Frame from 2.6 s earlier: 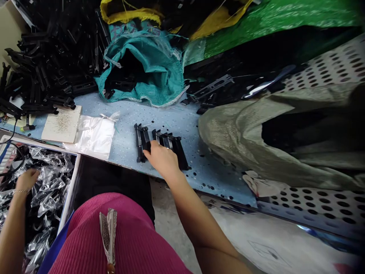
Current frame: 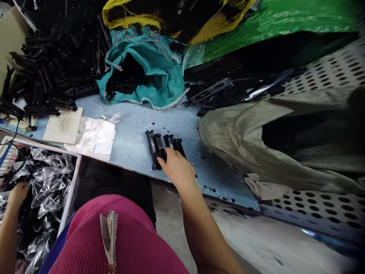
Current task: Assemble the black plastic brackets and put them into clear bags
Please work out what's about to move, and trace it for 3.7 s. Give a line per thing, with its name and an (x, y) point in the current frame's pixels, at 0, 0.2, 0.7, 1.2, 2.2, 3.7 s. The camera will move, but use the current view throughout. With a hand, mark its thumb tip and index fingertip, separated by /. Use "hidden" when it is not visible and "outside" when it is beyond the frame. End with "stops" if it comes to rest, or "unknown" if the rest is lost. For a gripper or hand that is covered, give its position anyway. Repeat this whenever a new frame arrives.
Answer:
black plastic bracket pair: (156, 149) (141, 144) (121, 128) (113, 147) hidden hidden
black plastic bracket pair: (176, 148) (176, 148) (176, 148) (176, 148) (175, 155) (117, 143)
right hand: (160, 157)/(163, 151) (147, 154)/(148, 146) (117, 139)/(116, 140) (114, 154)/(110, 156) (179, 161)/(180, 158) (114, 148)/(111, 152)

